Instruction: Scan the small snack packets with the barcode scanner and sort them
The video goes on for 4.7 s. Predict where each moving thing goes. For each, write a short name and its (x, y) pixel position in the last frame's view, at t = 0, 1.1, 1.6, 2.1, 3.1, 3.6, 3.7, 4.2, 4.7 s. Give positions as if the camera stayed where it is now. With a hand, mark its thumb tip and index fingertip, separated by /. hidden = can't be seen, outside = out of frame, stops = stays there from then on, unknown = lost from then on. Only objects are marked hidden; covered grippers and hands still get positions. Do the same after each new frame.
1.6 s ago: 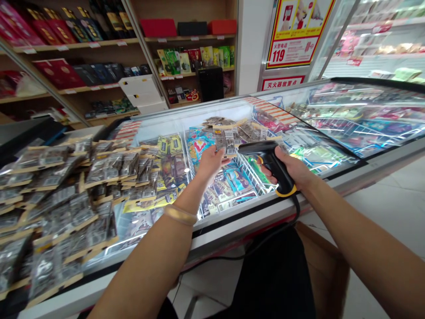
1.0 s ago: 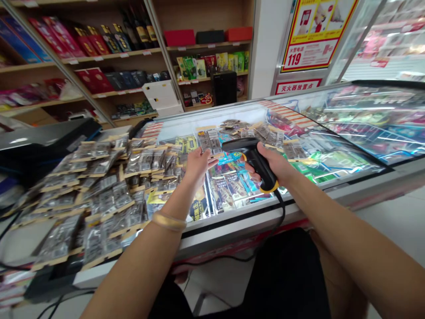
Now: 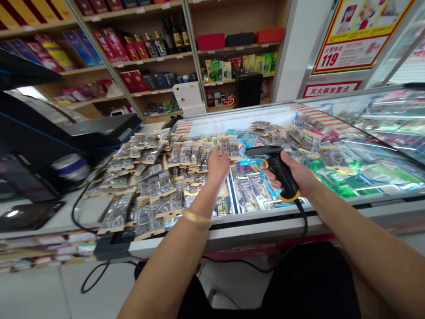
black and yellow barcode scanner: (276, 166) (248, 162) (327, 162) (405, 170) (346, 166) (285, 176) (283, 177) (285, 176) (254, 164)
small clear snack packet with tan edges: (228, 147) (175, 150) (175, 151) (175, 151) (175, 151) (175, 151) (175, 151) (175, 151) hidden
small clear snack packet with tan edges: hidden hidden hidden (344, 155) (267, 149) (234, 155) (235, 155) (235, 156) (175, 136)
left hand: (226, 152)/(225, 146) (175, 159)/(164, 152) (261, 154)/(259, 148) (338, 164)/(342, 154) (268, 149)/(267, 148) (231, 154)/(232, 156) (231, 154)/(232, 157) (232, 155)/(233, 157) (167, 134)/(169, 129)
right hand: (277, 149)/(266, 166) (246, 145)/(237, 164) (338, 139)/(307, 155) outside/(385, 163) (359, 143)/(328, 160) (284, 158)/(273, 176) (281, 160)/(272, 178) (284, 161)/(272, 176) (251, 146)/(244, 165)

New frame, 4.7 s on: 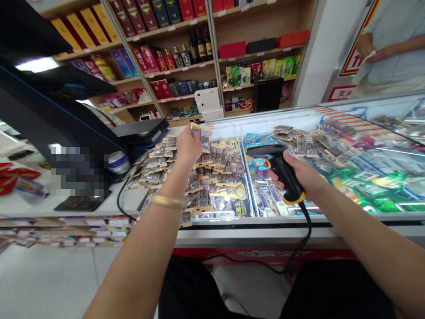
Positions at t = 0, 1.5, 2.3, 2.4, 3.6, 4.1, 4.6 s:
black and yellow barcode scanner: (280, 167) (403, 171) (318, 174) (313, 177) (318, 177) (277, 162) (238, 159)
small clear snack packet with tan edges: hidden (330, 144) (265, 153) (263, 151) (266, 151) (199, 133) (187, 146)
left hand: (195, 136)/(196, 131) (332, 154)/(325, 144) (263, 161)/(264, 158) (262, 161)/(262, 159) (264, 161)/(265, 156) (196, 141)/(200, 135) (190, 151)/(183, 149)
right hand: (278, 149)/(269, 167) outside/(378, 163) (318, 155)/(303, 173) (311, 159)/(299, 176) (319, 158)/(303, 175) (277, 140)/(264, 160) (237, 141)/(225, 158)

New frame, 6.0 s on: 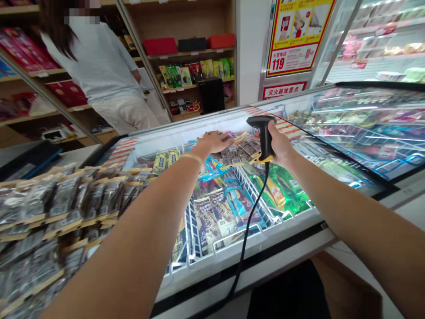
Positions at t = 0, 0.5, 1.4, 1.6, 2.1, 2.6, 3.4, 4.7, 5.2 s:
black and yellow barcode scanner: (264, 135) (253, 151) (253, 216) (251, 222) (234, 231) (234, 228) (139, 235) (237, 216) (235, 219)
small heap of clear snack packets: (234, 150) (229, 164) (167, 239) stops
small clear snack packet with tan edges: hidden hidden (201, 193) (188, 195) (179, 191) (177, 190) (25, 192) (40, 205) (40, 205)
small clear snack packet with tan edges: hidden hidden hidden hidden hidden hidden hidden (173, 188) (184, 189)
left hand: (234, 140)/(228, 134) (232, 155)/(226, 147) (214, 211)/(198, 194) (187, 193)/(175, 189) (174, 187)/(165, 191) (175, 186)/(165, 191) (15, 183)/outside (170, 182)/(168, 170) (182, 188)/(178, 184)
right hand: (270, 116)/(258, 135) (252, 134)/(244, 151) (261, 203)/(237, 206) (260, 211)/(238, 214) (233, 217)/(217, 222) (235, 212)/(219, 219) (122, 222)/(138, 228) (240, 198)/(225, 205) (234, 204)/(219, 206)

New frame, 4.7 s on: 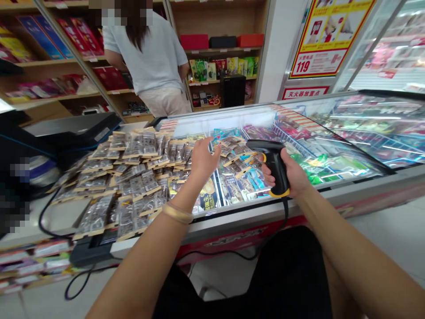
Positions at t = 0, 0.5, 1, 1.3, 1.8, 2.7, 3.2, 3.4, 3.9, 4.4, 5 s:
black and yellow barcode scanner: (274, 163) (270, 168) (272, 169) (271, 170) (269, 171) (229, 180) (233, 178) (242, 170) (281, 164) (276, 167) (274, 169)
small clear snack packet with tan edges: (222, 149) (228, 151) (226, 144) (230, 145) (230, 145) (151, 188) (156, 181) stops
small clear snack packet with tan edges: hidden hidden hidden hidden hidden hidden hidden hidden (231, 159) (225, 148) (225, 149)
left hand: (218, 146)/(214, 139) (223, 153)/(219, 151) (221, 151)/(220, 140) (224, 152)/(223, 139) (224, 153)/(224, 139) (143, 179)/(146, 176) (139, 170)/(143, 165) (152, 157)/(155, 153) (236, 163)/(223, 153) (230, 150)/(218, 147) (228, 147)/(223, 148)
right hand: (281, 147)/(262, 160) (274, 153)/(256, 164) (277, 155)/(261, 166) (273, 155)/(258, 167) (272, 157)/(256, 170) (231, 166)/(220, 179) (234, 165)/(222, 177) (248, 156)/(232, 169) (287, 148)/(268, 160) (281, 154)/(265, 165) (278, 159)/(261, 170)

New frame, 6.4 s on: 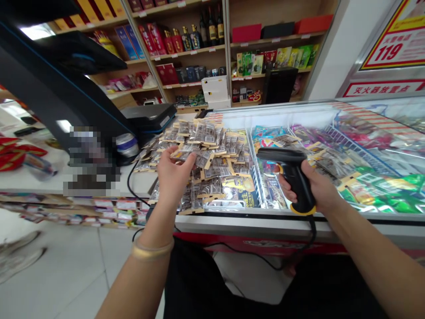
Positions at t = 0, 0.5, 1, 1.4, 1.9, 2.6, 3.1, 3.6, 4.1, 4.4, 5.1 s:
black and yellow barcode scanner: (294, 175) (298, 174) (297, 174) (298, 174) (302, 172) (305, 170) (377, 170) (371, 175) (362, 178) (363, 178) (314, 164)
small clear snack packet with tan edges: (197, 157) (203, 160) (204, 162) (205, 164) (212, 167) (213, 165) (213, 165) (213, 165) (213, 165) (213, 165) hidden
small clear snack packet with tan edges: hidden hidden hidden hidden hidden hidden hidden (291, 151) (280, 147) (281, 147) (218, 142)
left hand: (194, 153)/(179, 148) (204, 164)/(187, 149) (207, 172)/(189, 154) (213, 176)/(199, 154) (218, 174)/(213, 160) (222, 166)/(207, 147) (302, 168)/(280, 156) (300, 153)/(279, 146) (283, 143)/(269, 139) (282, 143)/(269, 139) (214, 140)/(205, 134)
right hand: (302, 161)/(279, 173) (307, 160)/(281, 172) (309, 161)/(286, 173) (309, 161)/(287, 174) (314, 157)/(287, 169) (319, 153)/(289, 167) (400, 149)/(354, 165) (393, 159)/(343, 171) (380, 164)/(340, 177) (381, 164)/(340, 177) (327, 147)/(297, 163)

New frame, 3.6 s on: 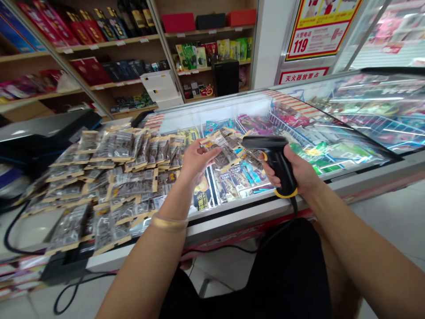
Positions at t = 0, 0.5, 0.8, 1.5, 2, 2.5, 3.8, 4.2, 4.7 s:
black and yellow barcode scanner: (277, 160) (271, 165) (272, 165) (228, 162) (217, 168) (221, 167) (298, 138) (300, 139) (301, 140)
small clear snack packet with tan edges: (220, 149) (212, 147) (212, 147) (132, 157) (125, 181) (127, 181) (121, 176) stops
small clear snack packet with tan edges: hidden hidden hidden hidden hidden hidden (248, 145) (258, 147) (258, 145)
left hand: (225, 150)/(211, 145) (211, 142)/(200, 140) (211, 142)/(200, 140) (119, 157)/(108, 151) (113, 184)/(102, 183) (144, 191)/(121, 174) (253, 149)/(245, 137) (259, 156)/(253, 136) (258, 151)/(256, 124)
right hand: (284, 145)/(262, 159) (277, 151)/(260, 166) (277, 150)/(260, 166) (229, 145)/(219, 163) (216, 153)/(211, 169) (219, 151)/(215, 168) (306, 116)/(284, 135) (310, 117)/(287, 136) (311, 121)/(288, 138)

